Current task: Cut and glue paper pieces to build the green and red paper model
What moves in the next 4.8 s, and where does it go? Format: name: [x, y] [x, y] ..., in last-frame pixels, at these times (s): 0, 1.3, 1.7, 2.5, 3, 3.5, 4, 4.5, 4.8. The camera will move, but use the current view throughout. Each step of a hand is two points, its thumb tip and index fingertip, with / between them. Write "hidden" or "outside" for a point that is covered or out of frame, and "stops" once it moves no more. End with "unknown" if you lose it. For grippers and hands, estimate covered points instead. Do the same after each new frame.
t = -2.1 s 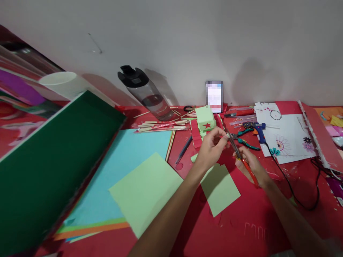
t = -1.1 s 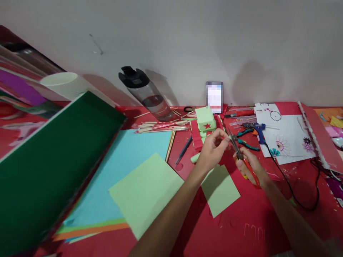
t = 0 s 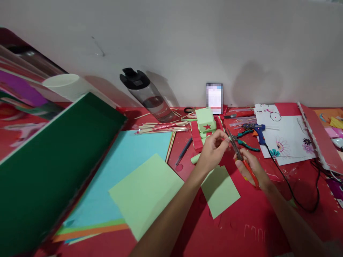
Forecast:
left hand: [230, 140]/[227, 142] [231, 140]/[227, 143] [232, 140]/[228, 144] [232, 140]/[229, 144] [233, 140]/[229, 147] stops

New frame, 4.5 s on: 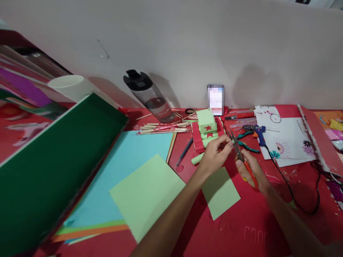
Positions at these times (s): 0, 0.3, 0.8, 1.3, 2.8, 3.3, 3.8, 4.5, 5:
scissors with red and yellow handles: [241, 157] [241, 157] [241, 158] [241, 157] [243, 159] [261, 166] stops
tiny light green paper cutout: [233, 141] [233, 141] [233, 141] [233, 141] [237, 156] [239, 157] [238, 158] [234, 162] [230, 162]
left hand: [233, 142]/[231, 150] [233, 143]/[230, 150] [233, 143]/[231, 150] [233, 143]/[231, 150] [238, 155]/[234, 161] [238, 156]/[236, 163] [240, 159]/[235, 162] [196, 147]/[194, 151] [185, 156]/[181, 155]
right hand: [232, 163]/[236, 163] [232, 162]/[236, 163] [232, 163]/[236, 164] [231, 163]/[235, 164] [242, 159]/[243, 157] [239, 157]/[241, 160] [237, 159]/[238, 162] [236, 163]/[236, 165] [234, 161]/[232, 164]

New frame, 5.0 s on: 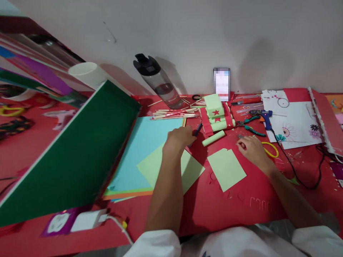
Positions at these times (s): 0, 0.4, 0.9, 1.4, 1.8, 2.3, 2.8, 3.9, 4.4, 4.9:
dark blue pen: [197, 132] [193, 129] [189, 107] [254, 138] [259, 131] [242, 143] [243, 143] [234, 150] stops
small light green paper sheet: [227, 168] [227, 168] [227, 168] [227, 168] [228, 169] [229, 163] [232, 160] [228, 161] stops
left hand: [195, 139]/[191, 138] [193, 135]/[189, 136] [187, 115]/[188, 116] [247, 143]/[246, 143] [220, 154]/[224, 146] [220, 147]/[221, 151] [219, 149]/[217, 153] [218, 167]/[221, 160] [217, 164]/[221, 160] [217, 163]/[221, 158]
right hand: [240, 144]/[238, 147] [240, 143]/[237, 143] [240, 140]/[238, 141] [249, 133]/[240, 133] [262, 127]/[252, 127] [236, 148]/[234, 146] [238, 147]/[236, 149] [228, 152]/[226, 151] [228, 152]/[227, 153] [228, 153]/[227, 154]

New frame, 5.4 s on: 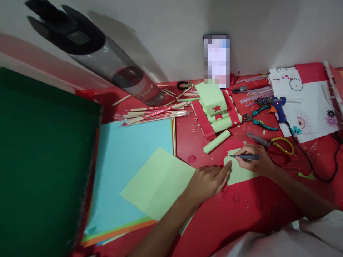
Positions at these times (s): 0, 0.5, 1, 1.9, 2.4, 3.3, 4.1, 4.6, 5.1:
dark blue pen: [245, 156] [247, 154] [247, 154] [248, 155] [246, 152] [253, 150] [239, 159] [237, 165] [199, 149]
left hand: [227, 172]/[231, 164] [228, 172]/[231, 164] [227, 172]/[231, 163] [226, 171]/[231, 163] [226, 172]/[231, 164] [217, 167]/[223, 155] [219, 164]/[225, 149] [224, 171]/[234, 160] [195, 156]/[197, 151]
right hand: [238, 158]/[237, 158] [240, 154]/[240, 155] [239, 154]/[238, 155] [239, 156]/[241, 157] [238, 153]/[238, 154] [241, 152]/[243, 151] [238, 162]/[236, 160] [234, 168]/[234, 163] [237, 163]/[237, 159]

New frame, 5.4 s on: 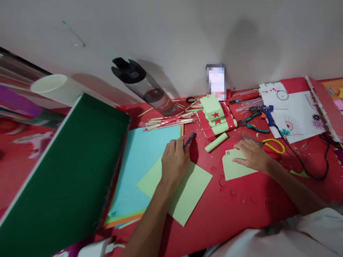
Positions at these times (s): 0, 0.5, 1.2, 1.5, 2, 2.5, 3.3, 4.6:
scissors with red and yellow handles: [263, 143] [263, 143] [263, 143] [263, 143] [261, 146] [261, 146] [257, 148] [248, 144]
small light green paper sheet: [238, 163] [238, 163] [239, 165] [239, 162] [236, 148] [234, 114] [207, 96] [222, 108]
left hand: [188, 145]/[187, 137] [201, 150]/[204, 147] [231, 149]/[231, 152] [224, 151]/[229, 156] [220, 140]/[218, 144] [222, 123]/[219, 122] [224, 117]/[217, 118] [237, 125]/[234, 126]
right hand: [232, 159]/[234, 151] [232, 166]/[235, 152] [245, 150]/[241, 156] [244, 148]/[242, 155] [262, 149]/[256, 140] [270, 151]/[262, 144] [259, 161]/[255, 150] [245, 150]/[241, 148]

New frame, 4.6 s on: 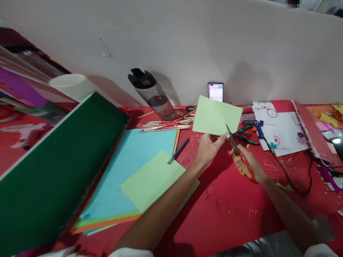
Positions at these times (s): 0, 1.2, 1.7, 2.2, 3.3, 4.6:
small light green paper sheet: [217, 117] [218, 117] [218, 117] [219, 117] [215, 119] [209, 134]
left hand: [228, 133]/[226, 135] [229, 135]/[226, 135] [229, 134]/[226, 135] [228, 134]/[226, 134] [228, 132]/[226, 136] [230, 136]/[227, 150]

